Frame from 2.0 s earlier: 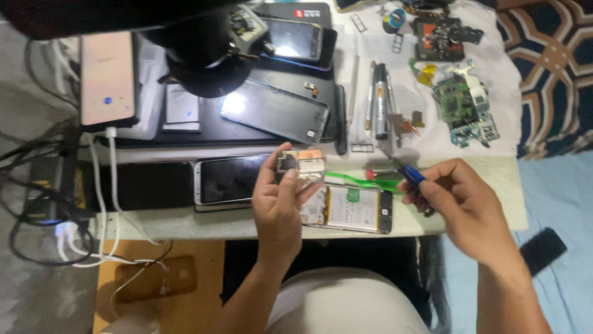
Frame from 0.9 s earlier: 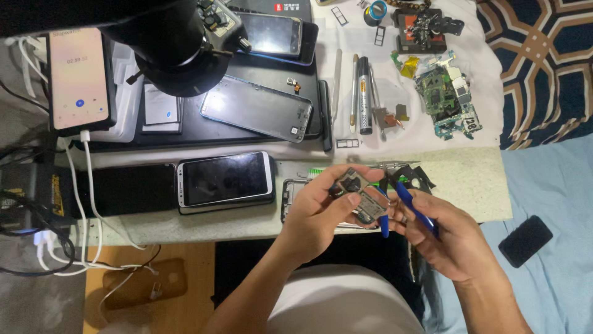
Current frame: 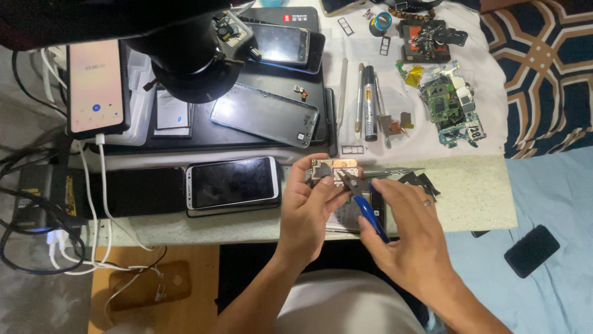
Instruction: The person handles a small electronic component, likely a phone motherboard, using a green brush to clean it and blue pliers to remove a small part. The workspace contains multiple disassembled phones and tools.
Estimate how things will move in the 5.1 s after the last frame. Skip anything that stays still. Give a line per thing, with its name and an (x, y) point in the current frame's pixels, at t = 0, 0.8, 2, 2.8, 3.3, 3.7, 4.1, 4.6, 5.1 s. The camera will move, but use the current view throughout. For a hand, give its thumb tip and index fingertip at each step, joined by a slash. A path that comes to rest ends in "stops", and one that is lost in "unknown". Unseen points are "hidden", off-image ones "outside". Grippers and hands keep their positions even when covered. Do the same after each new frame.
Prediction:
small phone motherboard: (334, 173) (323, 165) (319, 164) (318, 162) (316, 163) stops
blue-handled pliers: (365, 202) (344, 195) (342, 195) (341, 194) (341, 195) (342, 196) (342, 197) (342, 197) (350, 190)
left hand: (328, 178)/(328, 154) (317, 172)/(314, 150) (313, 174)/(310, 146) (316, 177)/(313, 149) (313, 176)/(309, 150) (315, 177)/(312, 152) (315, 176)/(310, 151) stops
right hand: (364, 221)/(378, 180) (342, 214)/(354, 173) (341, 212)/(349, 175) (340, 212)/(348, 177) (339, 211)/(347, 178) (339, 215)/(349, 179) (340, 215)/(349, 181) (339, 215)/(347, 183) (348, 204)/(354, 176)

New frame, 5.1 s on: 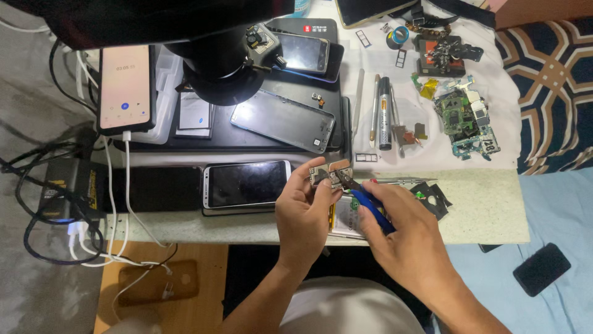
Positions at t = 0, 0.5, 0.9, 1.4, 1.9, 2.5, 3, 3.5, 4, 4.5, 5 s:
right hand: (363, 211)/(369, 184) (365, 219)/(377, 204) (373, 212)/(380, 194) (363, 211)/(376, 199) (356, 210)/(370, 197) (354, 208)/(366, 183) (354, 210)/(367, 183) (354, 213)/(366, 186) (353, 213)/(365, 186) (354, 214)/(365, 193) (356, 214)/(367, 197)

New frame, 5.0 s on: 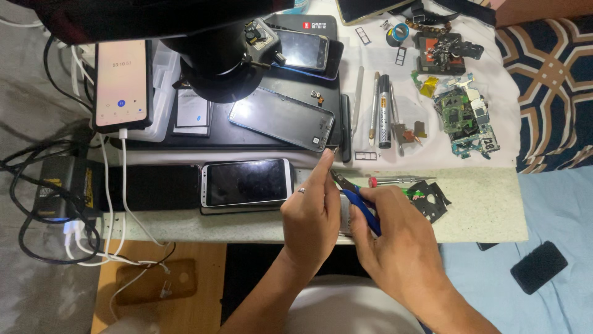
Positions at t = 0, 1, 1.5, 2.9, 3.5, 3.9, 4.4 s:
small phone motherboard: (332, 174) (339, 179) (339, 177) (339, 176) (341, 182) (352, 185) (375, 186)
blue-handled pliers: (356, 199) (377, 196) (368, 196) (368, 198) (380, 196) (381, 201) (404, 206)
left hand: (330, 176)/(327, 151) (334, 181)/(337, 161) (336, 178)/(338, 160) (335, 180)/(338, 161) (335, 181)/(336, 157) (347, 185)/(348, 162) (371, 187)/(376, 167)
right hand: (355, 213)/(366, 197) (378, 209)/(387, 189) (364, 217)/(379, 205) (365, 210)/(371, 189) (379, 206)/(376, 190) (381, 218)/(392, 196) (399, 220)/(413, 206)

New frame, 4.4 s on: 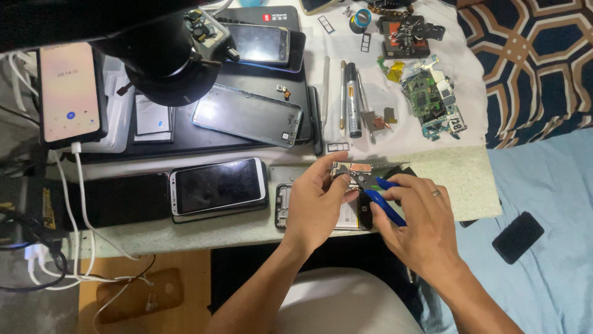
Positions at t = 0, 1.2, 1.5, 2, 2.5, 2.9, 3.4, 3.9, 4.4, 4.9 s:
small phone motherboard: (350, 175) (347, 178) (347, 180) (346, 181) (346, 182) (348, 183) (346, 182) stops
left hand: (346, 176)/(350, 155) (341, 179)/(349, 162) (340, 180)/(348, 164) (339, 180)/(345, 160) (338, 181)/(342, 160) (343, 181)/(348, 164) (339, 177)/(349, 161) (339, 177)/(349, 164) (338, 178)/(347, 165) (334, 180)/(343, 164)
right hand: (376, 208)/(388, 192) (378, 205)/(377, 187) (383, 200)/(376, 190) (379, 206)/(388, 192) (379, 209)/(391, 194) (376, 208)/(388, 190) (377, 205)/(378, 178) (388, 193)/(378, 181) (392, 183)/(377, 182) (385, 202)/(387, 187)

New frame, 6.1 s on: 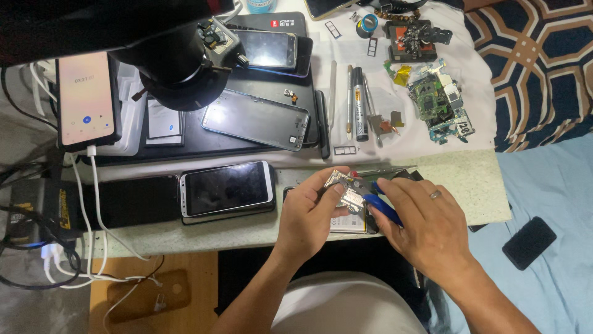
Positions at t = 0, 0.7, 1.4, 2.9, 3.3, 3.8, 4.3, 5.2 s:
right hand: (375, 210)/(382, 179) (373, 209)/(381, 175) (367, 199)/(389, 180) (367, 199)/(383, 178) (369, 198)/(384, 174) (366, 197)/(384, 181) (367, 199)/(383, 177) (373, 198)/(382, 178)

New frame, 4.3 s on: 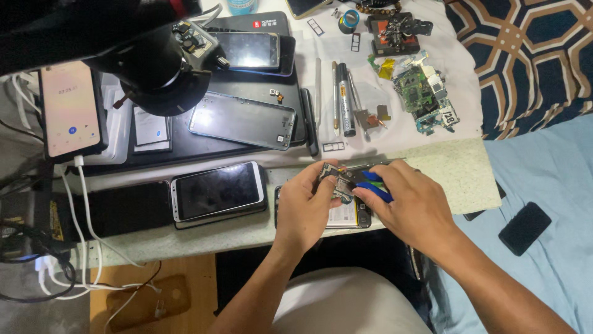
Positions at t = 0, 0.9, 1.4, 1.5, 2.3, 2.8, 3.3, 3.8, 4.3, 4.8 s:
right hand: (358, 195)/(374, 173) (364, 195)/(373, 173) (364, 199)/(374, 173) (364, 199)/(374, 173) (362, 199)/(377, 170) (361, 198)/(375, 176) (360, 195)/(380, 185) (359, 193)/(376, 171) (357, 194)/(378, 179) (356, 195)/(373, 173)

